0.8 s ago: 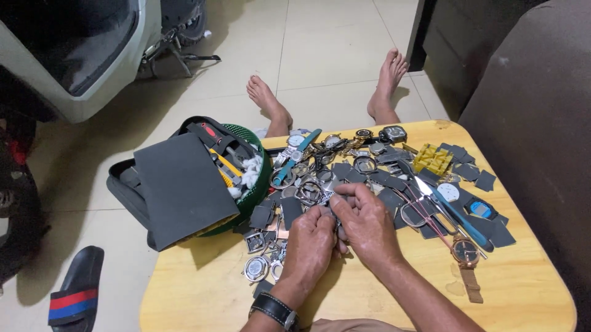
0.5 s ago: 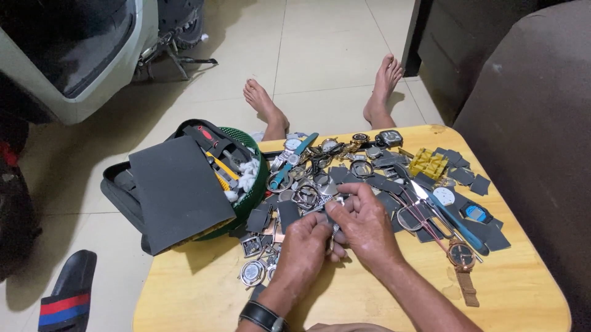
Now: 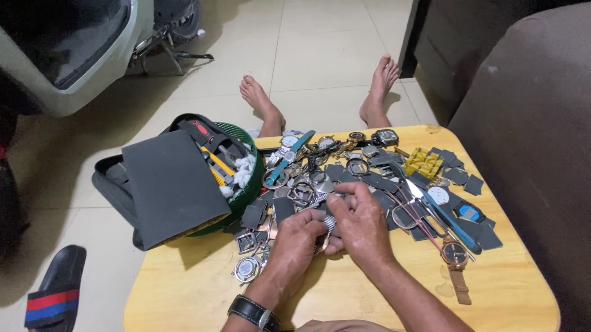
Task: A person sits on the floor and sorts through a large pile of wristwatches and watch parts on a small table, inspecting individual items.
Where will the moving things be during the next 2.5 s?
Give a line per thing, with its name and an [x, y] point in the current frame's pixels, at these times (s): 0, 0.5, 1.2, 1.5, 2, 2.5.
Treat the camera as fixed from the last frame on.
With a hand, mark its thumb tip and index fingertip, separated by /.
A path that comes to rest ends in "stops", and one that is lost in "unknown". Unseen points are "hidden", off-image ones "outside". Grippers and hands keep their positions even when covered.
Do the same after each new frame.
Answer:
left hand: [324, 226]/[336, 227] [321, 225]/[336, 218] [326, 221]/[334, 206] [329, 232]/[337, 204] [331, 228]/[331, 210] [331, 226]/[334, 210]
right hand: [330, 201]/[336, 190] [323, 213]/[329, 187] [324, 210]/[329, 197] [325, 210]/[324, 191] [337, 199]/[343, 187] [330, 204]/[333, 190]

